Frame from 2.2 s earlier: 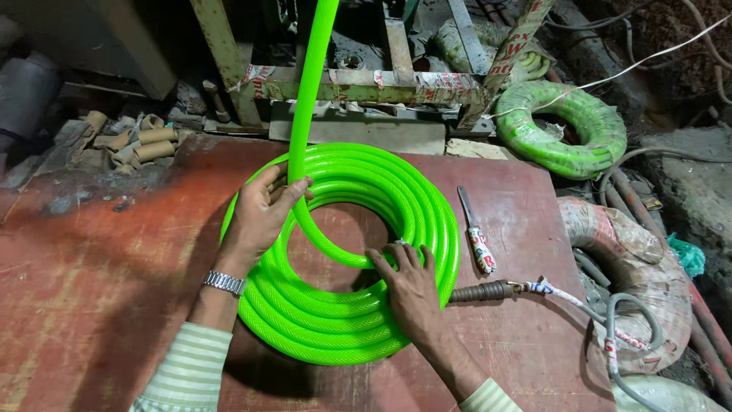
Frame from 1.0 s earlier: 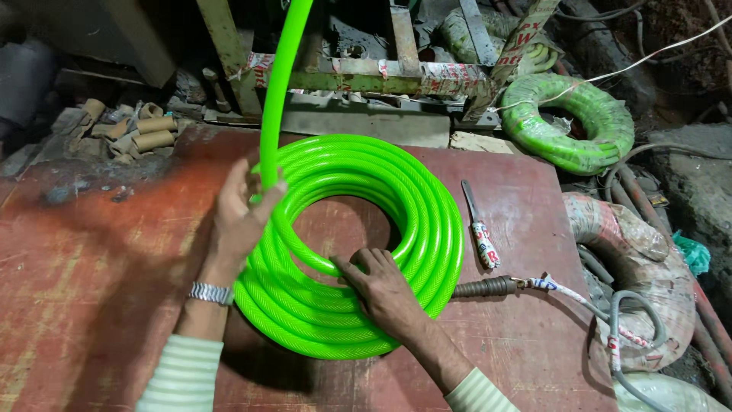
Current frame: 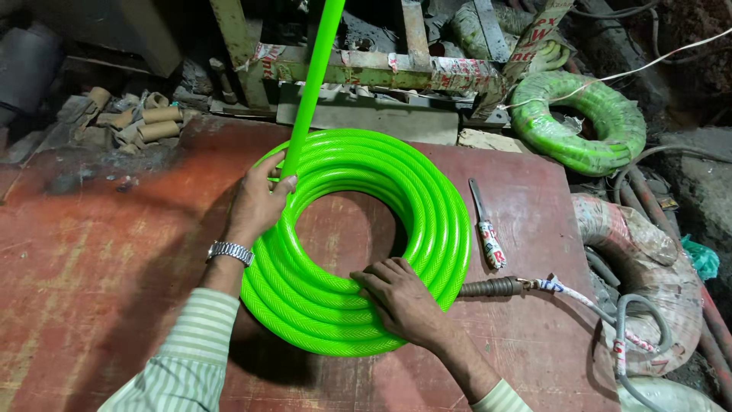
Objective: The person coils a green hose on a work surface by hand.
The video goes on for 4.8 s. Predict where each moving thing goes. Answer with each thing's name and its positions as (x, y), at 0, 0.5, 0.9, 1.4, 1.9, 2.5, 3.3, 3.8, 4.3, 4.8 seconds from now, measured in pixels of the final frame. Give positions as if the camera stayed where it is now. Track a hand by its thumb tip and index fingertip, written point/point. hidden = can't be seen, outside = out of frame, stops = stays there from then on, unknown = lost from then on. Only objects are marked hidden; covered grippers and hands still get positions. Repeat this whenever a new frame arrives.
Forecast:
left hand: (294, 179)/(287, 153) (298, 193)/(292, 167) (299, 197)/(294, 173) (300, 202)/(293, 172) (300, 205)/(293, 175) (298, 204)/(313, 195) (295, 206)/(308, 195) (295, 206)/(308, 194) (293, 208)/(308, 193) (278, 199)/(291, 184)
right hand: (360, 293)/(349, 277) (355, 294)/(347, 279) (352, 301)/(349, 277) (357, 112)/(369, 98) (379, 9)/outside (480, 109)/(476, 99) (447, 165)/(459, 159) (431, 186)/(445, 182) (422, 206)/(433, 196) (415, 220)/(431, 208)

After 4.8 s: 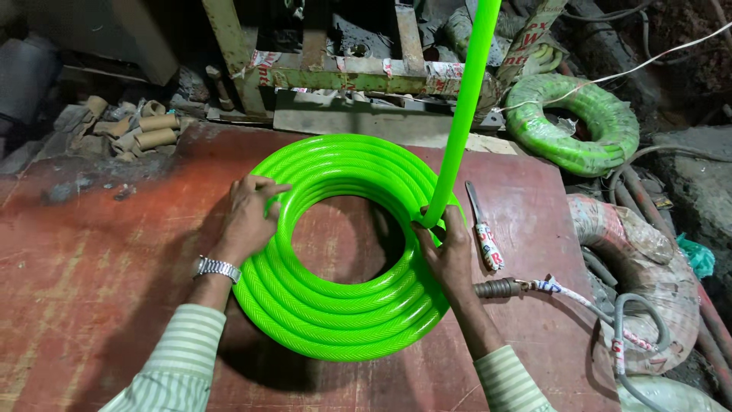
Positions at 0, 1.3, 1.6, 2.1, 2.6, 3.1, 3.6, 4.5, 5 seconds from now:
left hand: (276, 205)/(289, 189) (288, 214)/(297, 194) (293, 243)/(297, 207) (308, 247)/(306, 207) (397, 268)/(406, 182) (283, 164)/(298, 143) (260, 180)/(256, 162) (265, 205)/(255, 176) (275, 217)/(257, 188)
right hand: (412, 223)/(427, 210) (411, 232)/(424, 228) (410, 232)/(417, 230) (414, 232)/(413, 233) (398, 252)/(410, 233) (416, 256)/(406, 236) (421, 255)/(418, 222) (409, 234)/(421, 217) (401, 240)/(418, 219)

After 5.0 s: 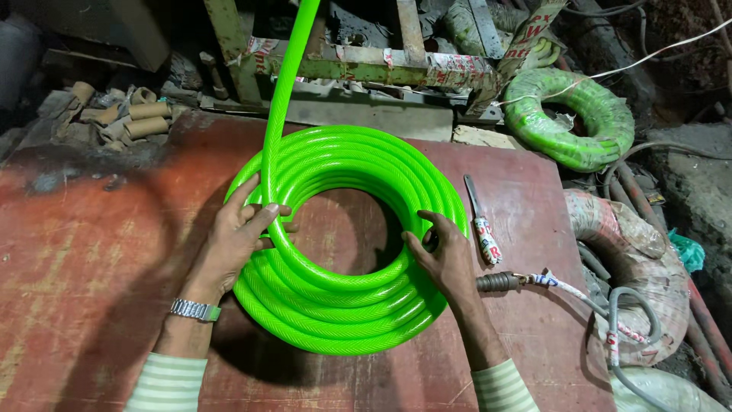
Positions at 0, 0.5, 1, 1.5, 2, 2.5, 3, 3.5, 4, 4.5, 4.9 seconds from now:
left hand: (277, 209)/(258, 179) (275, 216)/(262, 186) (279, 220)/(268, 191) (282, 223)/(280, 188) (278, 223)/(285, 186) (278, 220)/(281, 191) stops
right hand: (404, 234)/(421, 213) (401, 237)/(421, 215) (362, 208)/(362, 197) (354, 45)/(355, 48) outside/(511, 4) (493, 83)/(508, 98) (463, 126)/(476, 117) (450, 159)/(462, 150) (437, 184)/(449, 175) (431, 205)/(443, 193) (427, 224)/(441, 209)

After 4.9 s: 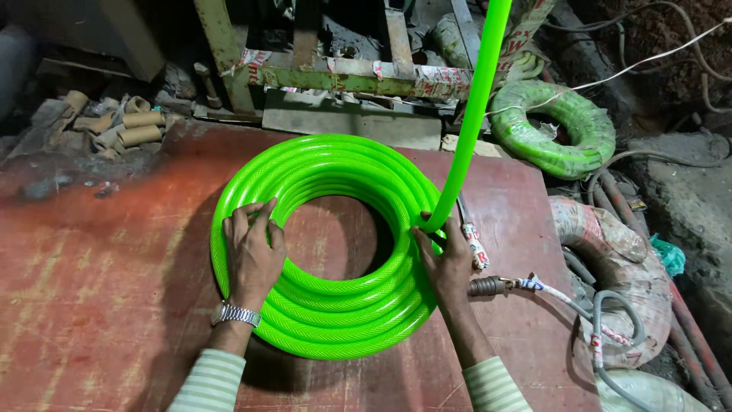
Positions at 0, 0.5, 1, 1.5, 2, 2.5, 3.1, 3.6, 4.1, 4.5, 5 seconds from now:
bright green braided hose: (333, 168) (340, 168) (351, 167) (368, 166) (358, 166) (352, 167) (344, 167) (338, 167) (336, 168) (332, 168) (325, 169)
left hand: (269, 224)/(277, 200) (277, 225)/(272, 203) (402, 152)/(390, 124) (367, 128)/(359, 113) (320, 166)/(325, 155) (309, 214)/(318, 200) (295, 243)/(304, 234) (288, 256)/(298, 240) (271, 241)/(291, 233) (267, 245)/(241, 191) (260, 252)/(242, 196)
right hand: (414, 228)/(428, 214) (416, 235)/(424, 224) (412, 252)/(415, 227) (414, 255)/(407, 236) (423, 254)/(409, 229) (419, 233)/(429, 218) (409, 246)/(423, 225) (406, 254)/(423, 227) (393, 263)/(403, 249) (362, 304)/(358, 296) (342, 317)/(342, 296)

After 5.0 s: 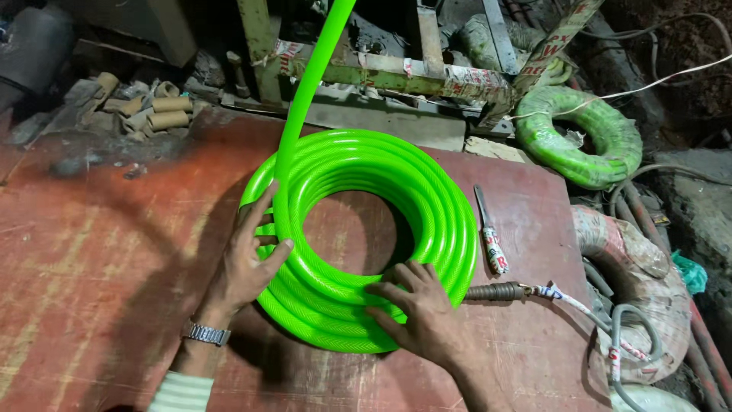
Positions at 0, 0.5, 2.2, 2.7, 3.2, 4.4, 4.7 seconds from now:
left hand: (287, 242)/(273, 186) (284, 224)/(281, 197) (284, 221)/(289, 192) stops
right hand: (365, 312)/(366, 291) (333, 305)/(323, 286) (368, 32)/(409, 9) outside (534, 64)/(536, 62) (483, 154)/(491, 140) (486, 171)/(490, 159)

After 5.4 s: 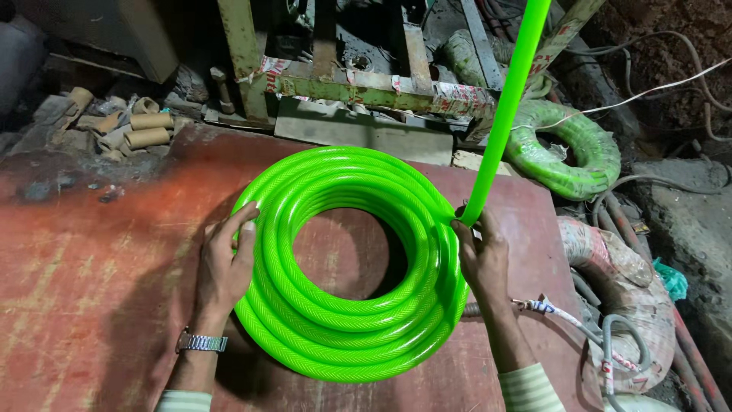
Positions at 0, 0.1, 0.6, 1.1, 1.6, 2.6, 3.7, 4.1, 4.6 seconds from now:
bright green braided hose: (350, 180) (349, 180) (350, 181) (356, 183) (359, 182) (386, 192) (371, 189) stops
left hand: (247, 229)/(255, 205) (253, 229)/(258, 207) (271, 235)/(274, 214) (267, 239)/(271, 215) (362, 196)/(365, 177) (405, 144)/(399, 132) (376, 238)/(377, 213) (363, 254)/(367, 229) (336, 276)/(339, 258)
right hand: (452, 221)/(461, 211) (451, 223)/(459, 214) (443, 244)/(455, 228) (444, 257)/(454, 239) (446, 259)/(452, 245) (460, 267)/(455, 240) (449, 262)/(460, 237) (452, 262)/(461, 235) (468, 241)/(477, 218)

